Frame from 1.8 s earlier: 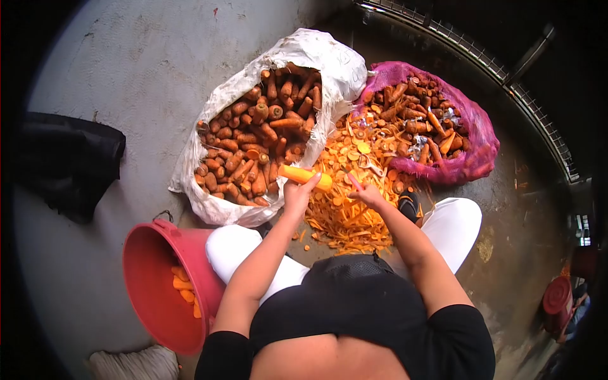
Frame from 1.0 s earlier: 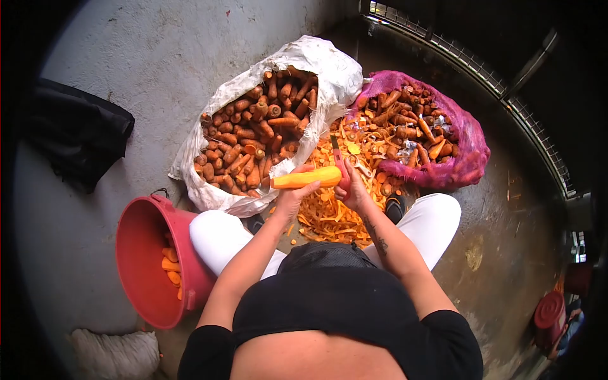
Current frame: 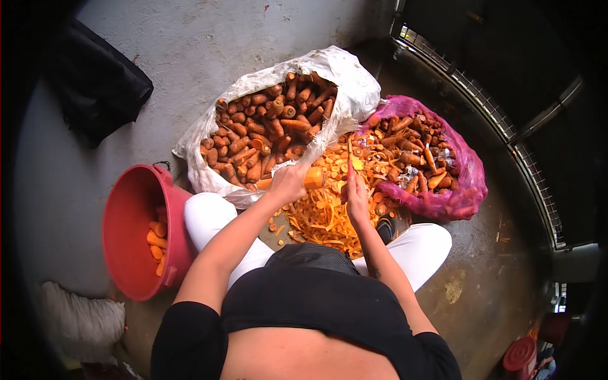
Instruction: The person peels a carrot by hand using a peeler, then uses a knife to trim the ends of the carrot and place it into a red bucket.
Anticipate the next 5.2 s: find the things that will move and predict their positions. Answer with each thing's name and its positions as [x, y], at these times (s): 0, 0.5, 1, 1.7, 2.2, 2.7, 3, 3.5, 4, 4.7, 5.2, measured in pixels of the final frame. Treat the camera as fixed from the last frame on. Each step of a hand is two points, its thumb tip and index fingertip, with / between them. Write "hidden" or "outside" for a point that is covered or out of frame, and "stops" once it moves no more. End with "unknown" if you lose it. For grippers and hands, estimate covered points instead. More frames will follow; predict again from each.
red-handled knife: [350, 161] [324, 182] [323, 182] [322, 182] [320, 184] [317, 186] [318, 186] [321, 187] [326, 185] [326, 181] [342, 198]
left hand: [300, 182]/[306, 169] [298, 176]/[301, 167] [296, 175]/[299, 167] [295, 174]/[299, 166] [295, 182]/[297, 171] [295, 185]/[294, 174] [296, 188]/[295, 175] [298, 185]/[296, 174] [304, 185]/[301, 172] [302, 188]/[308, 183] [300, 190]/[313, 188]
right hand: [352, 176]/[343, 178] [327, 191]/[321, 190] [325, 192]/[319, 188] [324, 192]/[318, 193] [321, 193]/[316, 192] [319, 194]/[314, 198] [319, 194]/[315, 192] [322, 193]/[318, 189] [325, 192]/[320, 192] [329, 190]/[326, 182] [340, 196]/[338, 199]

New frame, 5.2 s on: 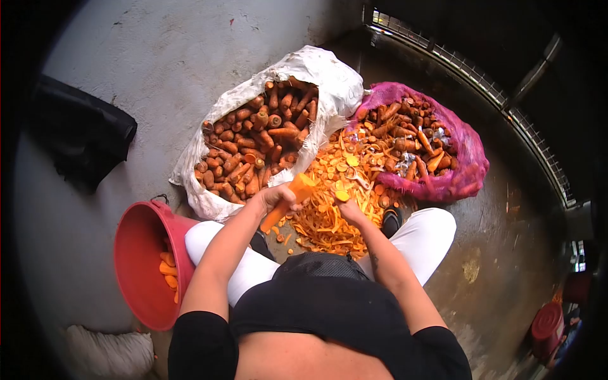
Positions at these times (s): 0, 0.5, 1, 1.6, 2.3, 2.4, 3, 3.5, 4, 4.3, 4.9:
long peeled carrot: [289, 201] [294, 182] [295, 183] [297, 191] [299, 189] [298, 187] [291, 186] [283, 192] [287, 188] [285, 188] [199, 185]
red-handled knife: [340, 199] [315, 187] [308, 194] [346, 176] [315, 188] [312, 185] [342, 182] [325, 182] [313, 188] [316, 190] [324, 205]
left hand: [292, 203]/[306, 198] [304, 195]/[302, 178] [306, 193]/[301, 177] [306, 205]/[304, 185] [307, 204]/[306, 185] [306, 202]/[305, 185] [302, 205]/[300, 189] [283, 195]/[281, 177] [289, 190]/[285, 175] [289, 190]/[282, 175] [179, 172]/[199, 164]
right hand: [337, 198]/[336, 201] [322, 196]/[320, 191] [315, 204]/[318, 199] [346, 176]/[347, 179] [325, 196]/[328, 192] [320, 192]/[325, 192] [343, 183]/[343, 185] [328, 186]/[322, 197] [319, 195]/[316, 199] [321, 193]/[318, 194] [321, 203]/[329, 211]

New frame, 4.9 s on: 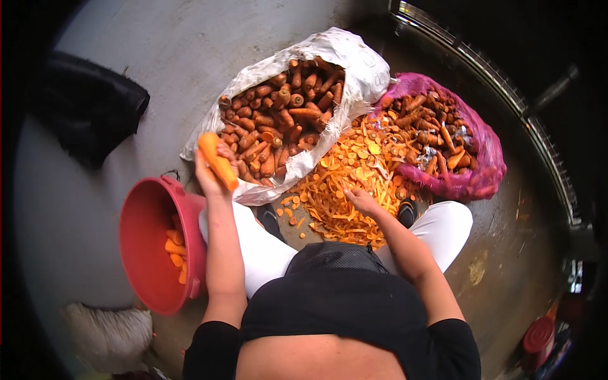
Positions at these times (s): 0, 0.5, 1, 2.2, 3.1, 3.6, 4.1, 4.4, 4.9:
long peeled carrot: [218, 161] [157, 222] hidden hidden hidden hidden hidden hidden hidden
red-handled knife: [346, 192] [334, 175] [336, 174] [289, 120] [319, 134] [314, 122] [313, 124] [313, 124] [322, 138]
left hand: [196, 147]/[219, 139] [140, 216]/[144, 222] [225, 119]/[224, 113] [266, 146]/[261, 142] [295, 141]/[288, 134] [300, 138]/[294, 127] [300, 138]/[294, 130] [300, 139]/[294, 130] [304, 147]/[297, 137]
right hand: [343, 190]/[350, 198] [332, 180]/[342, 185] [338, 183]/[344, 183] [294, 128]/[296, 124] [325, 141]/[320, 144] [321, 130]/[326, 142] [320, 133]/[326, 143] [321, 133]/[326, 145] [325, 145]/[329, 154]

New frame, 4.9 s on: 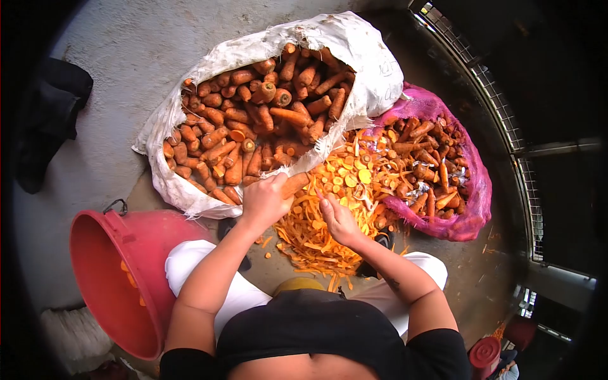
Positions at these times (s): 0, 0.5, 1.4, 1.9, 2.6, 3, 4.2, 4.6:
red-handled knife: [320, 197] [334, 205] stops
thick tapered carrot: [287, 189] [278, 171] [275, 180] [285, 185] [320, 228] [315, 232] [320, 245] [317, 229]
metal vegetable peeler: [368, 199] [368, 199] [365, 196] [353, 176] [334, 237] [328, 243] [364, 180] [330, 236]
left hand: [292, 197]/[284, 182] [290, 180]/[283, 168] [271, 155]/[286, 168] [279, 156]/[295, 172] [322, 204]/[336, 211] [316, 205]/[331, 214] [321, 224]/[341, 225] [317, 205]/[332, 207]
right hand: [322, 201]/[323, 208] [333, 211]/[337, 214] [361, 197]/[369, 198] [365, 172]/[361, 181] [348, 209]/[362, 226] [340, 216]/[358, 231] [384, 161]/[383, 177] [343, 210]/[356, 224]

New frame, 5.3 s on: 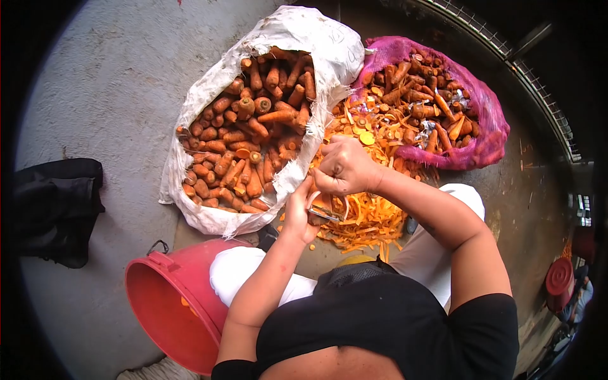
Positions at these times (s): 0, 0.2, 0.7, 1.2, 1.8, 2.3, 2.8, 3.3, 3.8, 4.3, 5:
thick tapered carrot: [319, 199] [323, 203] [317, 203] [314, 193] [315, 192] [319, 199] [307, 188] [317, 191] [322, 198] [306, 189] [319, 195]
metal vegetable peeler: [326, 206] [334, 175] [346, 136] [322, 195] [324, 199] [331, 155] [321, 189] [324, 201] [334, 157] [337, 150] [334, 170]
left hand: [307, 175]/[323, 172] [310, 181]/[329, 184] [305, 181]/[332, 184] [302, 170]/[317, 168] [303, 173]/[320, 171] [309, 182]/[330, 183] [295, 170]/[310, 167] [306, 173]/[322, 170] [311, 181]/[329, 182] [295, 171]/[317, 171] [306, 178]/[322, 178]
right hand: [316, 172]/[337, 179] [327, 148]/[343, 158] [348, 108]/[354, 120] [316, 166]/[333, 173] [315, 163]/[334, 172] [328, 130]/[340, 144] [313, 158]/[331, 164] [316, 167]/[336, 174] [330, 132]/[341, 141] [331, 125]/[342, 136] [326, 140]/[344, 153]

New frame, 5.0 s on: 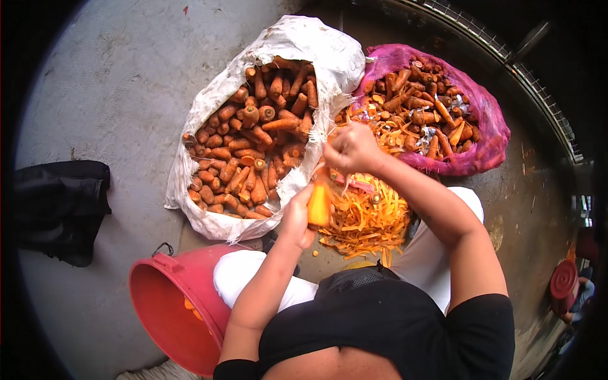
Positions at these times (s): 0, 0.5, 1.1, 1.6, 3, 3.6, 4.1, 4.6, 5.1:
metal vegetable peeler: [333, 175] [347, 140] [322, 202] [335, 161] [350, 127] [323, 206] [354, 135] [319, 198] [328, 189]
left hand: [307, 183]/[322, 183] [302, 182]/[324, 182] [303, 177]/[320, 175] [309, 186]/[328, 188] [302, 180]/[323, 181] [310, 181]/[326, 179] [313, 187]/[336, 186] [304, 177]/[319, 174] [307, 181]/[328, 182]
right hand: [326, 147]/[343, 159] [348, 112]/[353, 126] [316, 171]/[332, 179] [332, 135]/[347, 148] [355, 110]/[363, 122] [317, 174]/[335, 182] [354, 109]/[362, 122] [314, 168]/[330, 176] [322, 152]/[336, 164]

